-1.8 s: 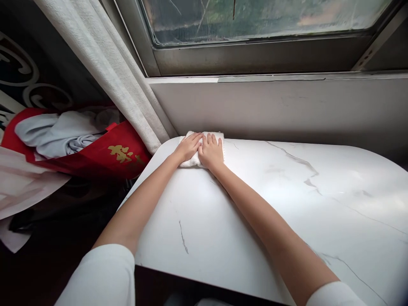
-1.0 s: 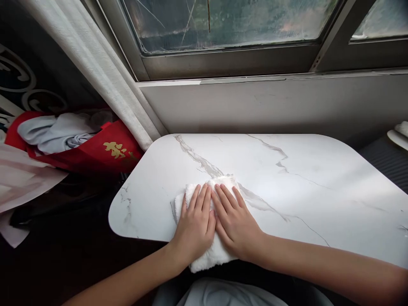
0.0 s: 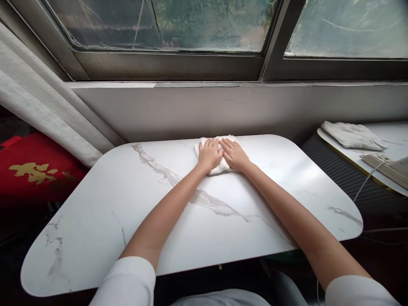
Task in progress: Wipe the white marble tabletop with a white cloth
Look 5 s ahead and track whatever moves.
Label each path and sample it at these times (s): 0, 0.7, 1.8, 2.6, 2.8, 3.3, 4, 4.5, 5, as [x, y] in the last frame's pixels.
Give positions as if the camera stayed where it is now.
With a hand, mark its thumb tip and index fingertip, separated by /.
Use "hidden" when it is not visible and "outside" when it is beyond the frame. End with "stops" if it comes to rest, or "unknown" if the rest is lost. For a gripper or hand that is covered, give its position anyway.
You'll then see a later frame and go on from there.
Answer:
white folded cloth: [217, 155] [258, 231] [250, 157] [320, 206] [302, 178] [275, 146] [312, 204] [270, 191] [242, 146]
left hand: [219, 148]/[218, 141] [263, 218]/[259, 195] [254, 149]/[251, 141] [333, 197]/[318, 179] [308, 169]/[298, 157] [279, 139]/[275, 134] [320, 197]/[310, 179] [275, 182]/[271, 168] [245, 139]/[245, 134]
right hand: [222, 151]/[219, 142] [266, 226]/[263, 199] [257, 152]/[252, 143] [332, 196]/[318, 179] [309, 169]/[298, 159] [283, 140]/[274, 134] [321, 199]/[311, 180] [278, 183]/[270, 168] [249, 140]/[244, 134]

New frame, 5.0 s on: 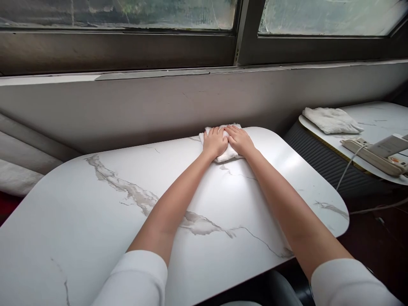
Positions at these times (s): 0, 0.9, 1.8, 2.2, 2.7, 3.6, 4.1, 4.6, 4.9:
white folded cloth: [223, 143] [232, 233] [190, 154] [182, 156] [174, 266] [144, 161] [129, 174] outside outside
left hand: [225, 135]/[225, 129] [236, 221]/[234, 195] [187, 146]/[190, 139] [182, 150]/[182, 141] [173, 251]/[178, 217] [138, 152]/[143, 142] [122, 165]/[129, 154] outside/[25, 259] outside/[11, 248]
right hand: [230, 137]/[224, 129] [240, 224]/[232, 194] [192, 150]/[190, 138] [189, 151]/[183, 142] [180, 261]/[172, 225] [142, 155]/[143, 142] [127, 167]/[128, 153] outside/[10, 270] outside

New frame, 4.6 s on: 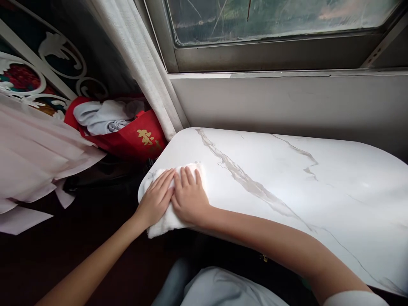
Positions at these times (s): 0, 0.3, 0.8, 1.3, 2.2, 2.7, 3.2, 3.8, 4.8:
white folded cloth: [171, 198] [165, 185] [192, 140] [200, 145] [230, 179] [250, 142] [266, 171] [311, 216] [322, 174]
left hand: [172, 185]/[178, 170] [163, 174]/[170, 162] [194, 131]/[198, 128] [201, 137]/[204, 132] [232, 167]/[233, 156] [251, 134]/[254, 130] [270, 162]/[270, 152] [315, 202]/[313, 185] [332, 162]/[326, 152]
right hand: [171, 191]/[175, 171] [162, 180]/[167, 162] [195, 135]/[197, 128] [202, 140]/[204, 131] [233, 174]/[232, 157] [256, 137]/[254, 129] [274, 168]/[272, 154] [316, 208]/[309, 186] [335, 168]/[327, 155]

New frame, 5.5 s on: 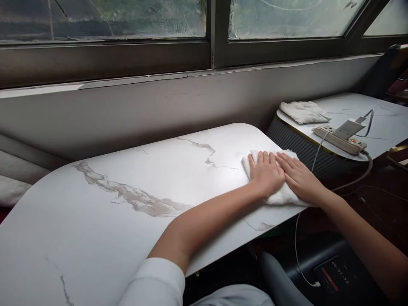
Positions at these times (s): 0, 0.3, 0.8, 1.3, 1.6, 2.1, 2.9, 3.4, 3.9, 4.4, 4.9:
white folded cloth: [275, 177] [250, 147] [240, 136] [273, 180] [262, 198] [221, 153] [211, 154] [219, 234] [188, 201] [171, 148] [165, 171]
left hand: [279, 164]/[272, 153] [248, 136]/[246, 132] [239, 127]/[236, 123] [277, 169]/[268, 155] [266, 187]/[259, 170] [220, 143]/[219, 136] [211, 144]/[208, 137] [222, 219]/[221, 195] [186, 191]/[186, 174] [166, 138]/[171, 134] [161, 161]/[163, 152]
right hand: [280, 170]/[271, 156] [251, 139]/[245, 132] [243, 130]/[237, 124] [278, 175]/[270, 158] [267, 194]/[260, 171] [224, 145]/[221, 134] [215, 146]/[210, 138] [225, 225]/[218, 197] [191, 193]/[185, 175] [172, 141]/[170, 135] [166, 162]/[163, 152]

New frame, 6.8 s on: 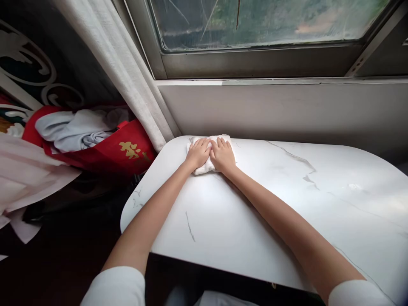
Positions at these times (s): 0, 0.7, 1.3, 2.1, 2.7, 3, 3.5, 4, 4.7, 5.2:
white folded cloth: [210, 155] [159, 220] [184, 151] [180, 172] [191, 226] [206, 170] [235, 148] [246, 180] [271, 202] [265, 151]
left hand: [209, 147]/[211, 140] [160, 206]/[169, 189] [187, 144]/[191, 139] [178, 162]/[182, 154] [195, 211]/[198, 189] [207, 161]/[209, 153] [237, 142]/[239, 136] [251, 171]/[249, 160] [275, 191]/[273, 176] [268, 143]/[268, 138]
right hand: [212, 149]/[212, 140] [150, 226]/[160, 194] [187, 148]/[189, 138] [181, 167]/[181, 154] [199, 218]/[195, 194] [209, 164]/[209, 152] [242, 144]/[239, 135] [255, 176]/[250, 161] [280, 198]/[273, 178] [274, 146]/[268, 138]

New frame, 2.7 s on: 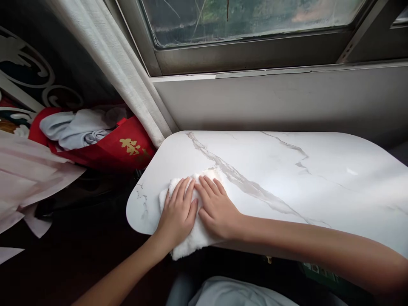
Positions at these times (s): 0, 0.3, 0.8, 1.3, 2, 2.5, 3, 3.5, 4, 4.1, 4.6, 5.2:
white folded cloth: [191, 212] [204, 163] [232, 141] [242, 169] [266, 187] [260, 142] [275, 159] [303, 235] [295, 174] [294, 163] [298, 148] [367, 227]
left hand: [195, 199]/[197, 179] [205, 154]/[207, 146] [233, 134]/[235, 129] [247, 161]/[245, 150] [269, 177]/[268, 164] [263, 134]/[263, 129] [281, 150]/[279, 142] [307, 223]/[307, 199] [303, 164]/[302, 154] [302, 153]/[301, 145] [305, 141]/[303, 135] [389, 222]/[370, 195]
right hand: [198, 204]/[194, 183] [207, 156]/[206, 145] [238, 136]/[235, 128] [250, 165]/[246, 151] [274, 183]/[267, 166] [268, 136]/[263, 129] [286, 155]/[282, 143] [311, 236]/[303, 201] [307, 167]/[303, 153] [306, 157]/[300, 144] [310, 145]/[303, 135] [387, 227]/[365, 196]

